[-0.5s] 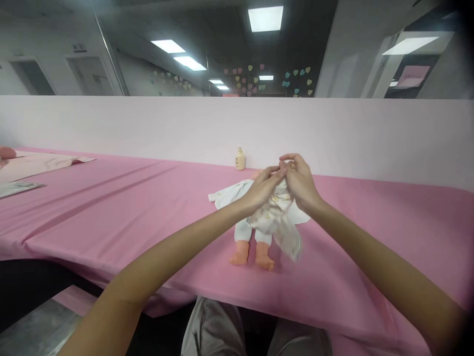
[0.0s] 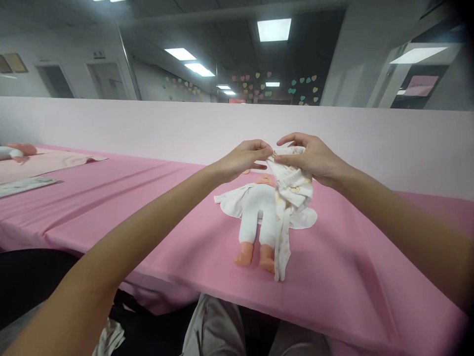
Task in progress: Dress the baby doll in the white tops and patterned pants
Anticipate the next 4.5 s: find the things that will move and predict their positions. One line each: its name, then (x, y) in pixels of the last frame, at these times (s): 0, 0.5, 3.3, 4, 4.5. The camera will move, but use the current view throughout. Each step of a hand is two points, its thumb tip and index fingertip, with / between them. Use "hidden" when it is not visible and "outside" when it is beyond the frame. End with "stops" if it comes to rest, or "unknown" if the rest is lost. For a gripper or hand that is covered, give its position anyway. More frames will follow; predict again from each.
patterned baby pants: (290, 193) (262, 179) (250, 197) (285, 201) (279, 218)
left hand: (277, 149)/(274, 157) (246, 112)/(243, 121) (244, 138)/(246, 142) (262, 197)/(266, 189) (253, 195)/(263, 198)
right hand: (276, 159)/(278, 145) (294, 148)/(295, 140) (272, 184)/(273, 182) (284, 160)/(285, 162) (282, 198)/(282, 199)

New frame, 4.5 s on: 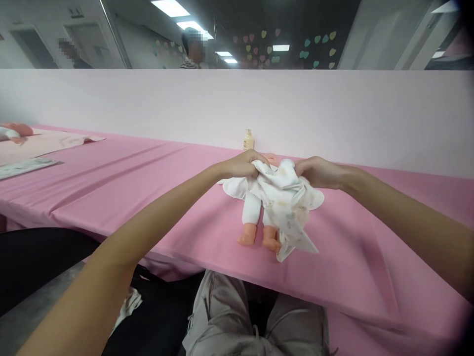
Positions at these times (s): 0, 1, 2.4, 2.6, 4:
baby doll: (256, 201) (256, 201) (256, 201) (256, 201) (270, 190)
patterned baby pants: (286, 201) (278, 219) (266, 227) (266, 226) (293, 230)
left hand: (257, 175)/(268, 179) (272, 196)/(281, 195) (264, 212)/(270, 203) (263, 223)/(270, 210) (260, 206)/(256, 189)
right hand: (290, 179)/(290, 180) (276, 207)/(269, 196) unknown

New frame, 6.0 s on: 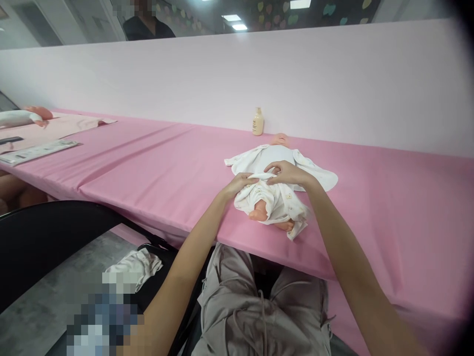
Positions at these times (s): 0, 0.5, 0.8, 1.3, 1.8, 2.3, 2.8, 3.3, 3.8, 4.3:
left hand: (260, 182)/(262, 183) (250, 176)/(255, 169) (258, 174)/(258, 168) (252, 170)/(260, 179) (254, 169)/(265, 175) (264, 192)/(270, 178) (265, 181)/(265, 167) (267, 194)/(273, 181) (266, 180)/(270, 172) (270, 188)/(274, 177)
right hand: (268, 184)/(264, 175) (266, 176)/(262, 168) (262, 181)/(266, 179) (283, 187)/(282, 177) (269, 177)/(265, 168) (269, 180)/(265, 175) (269, 187)/(265, 176) (274, 180)/(270, 173) (274, 183)/(271, 174) (276, 179)/(273, 174)

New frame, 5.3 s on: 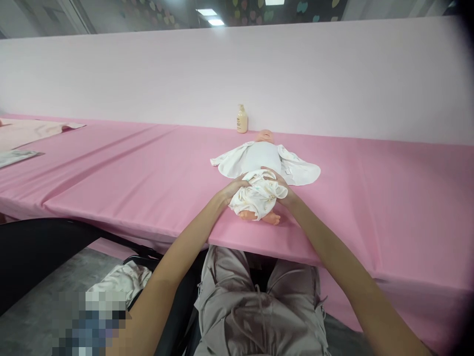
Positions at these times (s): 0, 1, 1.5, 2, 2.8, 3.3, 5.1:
left hand: (252, 189)/(260, 175) (255, 181)/(261, 177) (252, 178)/(258, 177) (253, 180)/(256, 174) (253, 182)/(257, 175) (255, 180)/(257, 175) (256, 199)/(263, 186)

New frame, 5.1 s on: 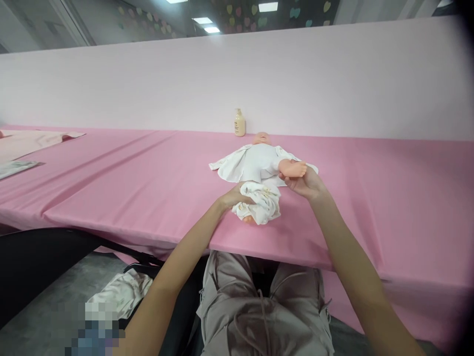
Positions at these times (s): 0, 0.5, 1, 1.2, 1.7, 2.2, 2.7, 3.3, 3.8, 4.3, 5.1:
patterned baby pants: (258, 202) (270, 207) (266, 199) (263, 198) (259, 197) (259, 194) (264, 190) (270, 190) (268, 191) (275, 192) (273, 198)
left hand: (255, 203)/(261, 189) (262, 207)/(276, 195) (268, 187)/(271, 177) (265, 185)/(266, 177) (263, 187)/(263, 174) (265, 191)/(264, 171) (264, 186)/(264, 169) (265, 191)/(263, 176) (260, 195)/(257, 189) (273, 212)/(272, 204) (262, 204)/(266, 205)
right hand: (284, 166)/(286, 167) (261, 187)/(274, 177) (268, 178)/(270, 179) (270, 177)/(265, 179) (269, 199)/(268, 175) (267, 187)/(271, 166) (276, 180)/(271, 167) (279, 178)/(274, 170) (285, 186)/(278, 176) (286, 184)/(285, 184) (283, 193)/(281, 196)

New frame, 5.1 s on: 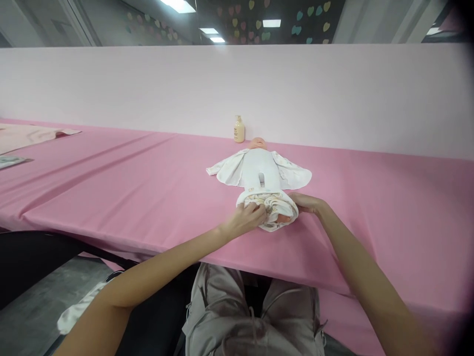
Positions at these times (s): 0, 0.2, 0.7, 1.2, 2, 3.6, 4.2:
patterned baby pants: (270, 209) (270, 207) (267, 200) (272, 202) (268, 199) hidden hidden
left hand: (258, 215)/(263, 217) (256, 217)/(264, 216) (250, 218)/(259, 216) (253, 230)/(266, 224) (264, 174)/(261, 175) unknown
right hand: (280, 204)/(279, 207) (281, 196)/(277, 197) (277, 168)/(282, 174) (275, 164)/(281, 174) (272, 166)/(275, 169) unknown

